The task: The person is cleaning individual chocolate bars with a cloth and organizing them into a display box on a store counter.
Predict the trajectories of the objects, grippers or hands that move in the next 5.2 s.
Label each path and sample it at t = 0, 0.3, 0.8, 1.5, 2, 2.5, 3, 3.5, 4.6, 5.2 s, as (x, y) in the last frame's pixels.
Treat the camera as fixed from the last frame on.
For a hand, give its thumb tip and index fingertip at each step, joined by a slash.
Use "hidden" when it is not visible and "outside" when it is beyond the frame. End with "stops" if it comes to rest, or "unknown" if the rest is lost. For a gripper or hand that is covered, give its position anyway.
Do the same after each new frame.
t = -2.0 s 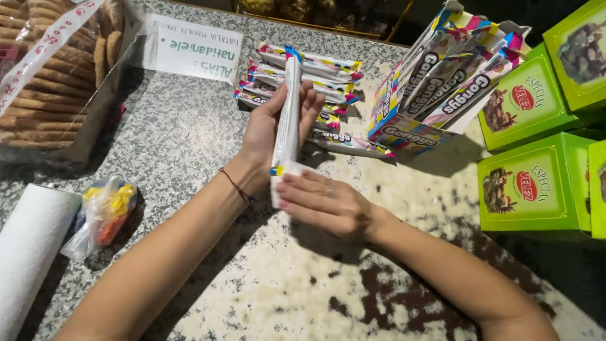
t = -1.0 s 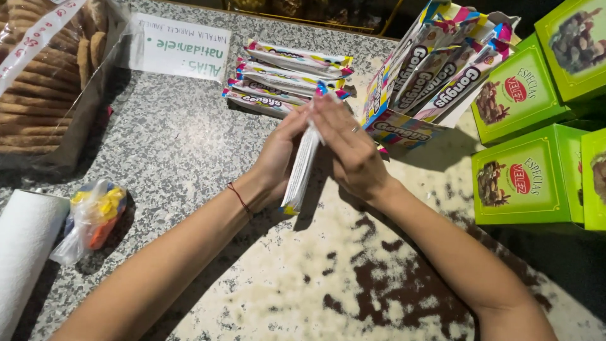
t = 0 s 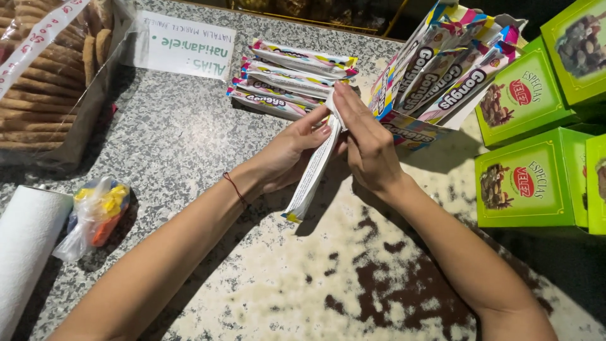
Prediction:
white paper towel cloth: (333, 102) (337, 106) (351, 102) (310, 176) (327, 139) (309, 141) (319, 120) hidden (359, 84) (397, 100)
Gongys candy bar: (317, 163) (320, 165) (318, 163) (287, 94) (278, 60) (301, 82) (319, 92) (341, 102) (322, 152) (322, 126)
left hand: (331, 129)/(340, 101) (334, 131)/(343, 102) (339, 136)/(348, 100) (297, 73)/(249, 34) (284, 71)/(297, 61) (287, 87)/(315, 80) (311, 98)/(324, 74) (324, 109)/(340, 93) (333, 114)/(353, 87) (320, 115)/(337, 69)
right hand: (351, 123)/(333, 96) (356, 121)/(334, 95) (374, 119)/(351, 83) (309, 153)/(300, 148) (323, 140)/(328, 105) (313, 177)/(284, 162) (326, 162)/(303, 143) (356, 120)/(336, 96) (346, 142)/(327, 106) (416, 110)/(403, 81)

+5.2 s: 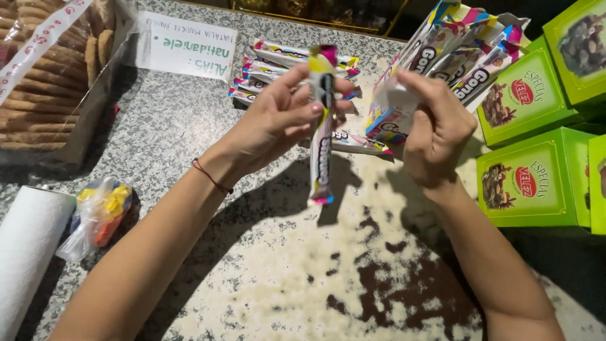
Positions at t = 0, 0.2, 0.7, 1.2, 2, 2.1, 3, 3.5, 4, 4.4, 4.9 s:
white paper towel cloth: (398, 99) (373, 144) (407, 134) (587, 80) (527, 75) (544, 73) (472, 94) (542, 70) (522, 71) (527, 64) (514, 66)
Gongys candy bar: (323, 125) (321, 112) (346, 76) (549, 50) (459, 79) (461, 79) (463, 80) (464, 81) (458, 84) (458, 76) (467, 79)
left hand: (321, 114)/(337, 68) (314, 103)/(318, 60) (307, 97)/(293, 56) (358, 167)/(367, 158) (356, 168)/(364, 166) (356, 168)/(364, 166) (356, 168)/(364, 166) (356, 168)/(363, 166) (356, 167)/(363, 165) (356, 164)/(356, 163) (470, 37)/(471, 29)
right hand: (417, 109)/(404, 80) (376, 115)/(355, 105) (400, 94)/(401, 88) (597, 45)/(584, 26) (498, 41)/(528, 23) (516, 37)/(542, 25) (469, 43)/(469, 38) (496, 54)/(518, 31) (481, 50)/(494, 26) (486, 50)/(508, 32) (482, 58)/(504, 39)

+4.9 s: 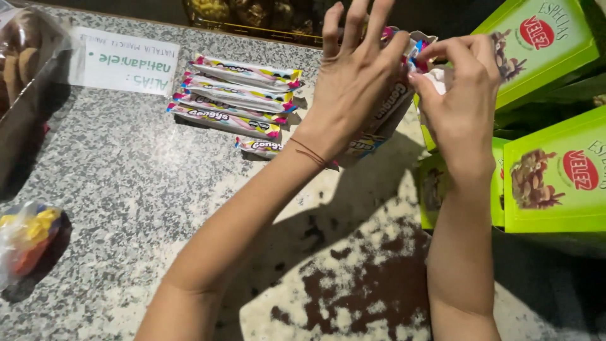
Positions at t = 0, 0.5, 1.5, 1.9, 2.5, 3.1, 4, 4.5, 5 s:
white paper towel cloth: (436, 81) (451, 77) (422, 96) (435, 109) (434, 109) (423, 97) hidden hidden (441, 74)
Gongys candy bar: (396, 95) (394, 95) (389, 100) (399, 103) (401, 105) (389, 134) stops
left hand: (393, 56)/(393, 49) (384, 66)/(379, 61) (397, 77)/(393, 60) (398, 76)/(393, 61) (384, 76)/(394, 70) (380, 89)/(374, 95) (378, 84)/(378, 90) (388, 81)/(388, 81) (389, 70)/(397, 61)
right hand: (409, 75)/(424, 58) (407, 64)/(417, 59) (417, 61)/(416, 56) (425, 70)/(425, 58) (434, 67)/(427, 62) (421, 58)/(416, 58) (404, 60)/(400, 50) (406, 56)/(400, 47) (412, 67)/(412, 53)

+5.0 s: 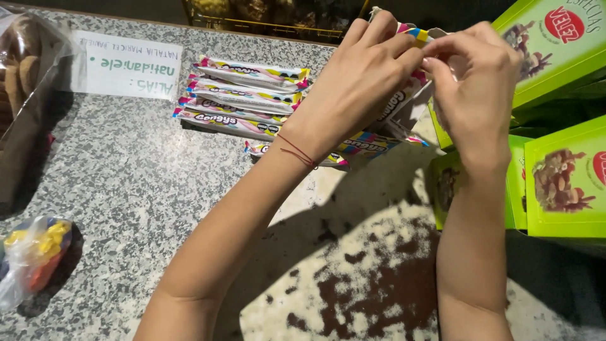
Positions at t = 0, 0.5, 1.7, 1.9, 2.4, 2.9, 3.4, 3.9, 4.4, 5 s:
white paper towel cloth: (456, 68) (467, 131) (445, 90) (449, 82) (459, 64) (436, 94) (454, 88) (456, 69) hidden hidden
Gongys candy bar: (402, 134) (402, 134) (409, 103) (418, 94) (412, 89) (402, 100) (410, 97) (404, 95) stops
left hand: (402, 65)/(411, 54) (407, 72)/(399, 67) (406, 67)/(393, 70) (409, 68)/(395, 69) (404, 65)/(395, 69) (400, 68)/(402, 58) (397, 69)/(396, 63) (395, 67)/(393, 67) (391, 69)/(397, 71) (418, 64)/(400, 63)
right hand: (425, 60)/(426, 45) (417, 145)/(424, 100) (414, 89)/(418, 74) (451, 82)/(434, 59) (429, 53)/(450, 46) (408, 89)/(409, 53) (413, 83)/(430, 51) (418, 67)/(451, 40) (411, 74)/(423, 61) (374, 106)/(385, 114)

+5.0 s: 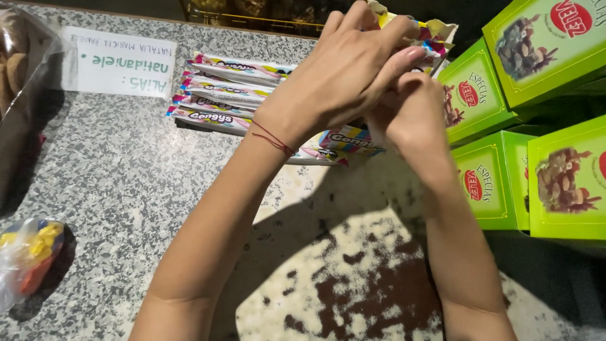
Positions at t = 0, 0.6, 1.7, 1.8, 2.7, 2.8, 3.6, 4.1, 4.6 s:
white paper towel cloth: hidden (436, 92) (317, 145) (310, 156) (310, 157) (306, 159) (332, 148) (281, 155) (282, 173)
Gongys candy bar: (303, 153) (303, 153) (303, 153) (303, 153) (292, 169) (290, 167) (256, 125) (263, 138) (248, 135)
left hand: (420, 59)/(401, 59) (432, 57)/(397, 64) (322, 23)/(364, 26) unknown
right hand: (374, 104)/(386, 112) (411, 81)/(415, 68) (325, 167)/(336, 134) (322, 178)/(336, 142) (321, 161)/(329, 175) (317, 164)/(324, 180) (340, 162)/(324, 156) (295, 173)/(279, 158) (262, 201)/(242, 187)

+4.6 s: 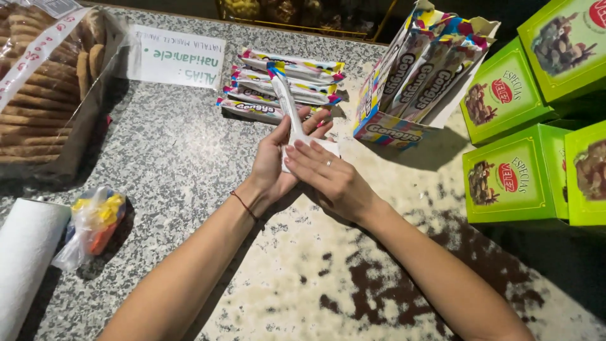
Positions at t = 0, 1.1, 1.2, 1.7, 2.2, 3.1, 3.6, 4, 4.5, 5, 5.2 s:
white paper towel cloth: (320, 152) (317, 156) (317, 156) (317, 155) (317, 156) (319, 156) (320, 157) (305, 148) (307, 132) (303, 124) (300, 120)
Gongys candy bar: (291, 116) (290, 116) (290, 117) (290, 116) (290, 115) (291, 114) (291, 116) (304, 116) (311, 127) (310, 125) (307, 134)
left hand: (288, 116)/(311, 109) (286, 114)/(310, 108) (286, 115)/(310, 108) (286, 115)/(310, 108) (286, 115)/(310, 107) (287, 115)/(311, 105) (288, 115)/(311, 102) (299, 120)/(323, 107) (289, 113)/(326, 112) (276, 113)/(311, 109) (284, 119)/(317, 121)
right hand: (300, 177)/(284, 163) (299, 182)/(282, 177) (299, 183)/(282, 177) (299, 182)/(283, 175) (300, 180)/(283, 174) (304, 181)/(285, 174) (303, 184)/(287, 177) (313, 172)/(291, 148) (298, 176)/(301, 128) (302, 167)/(301, 119) (295, 172)/(296, 117)

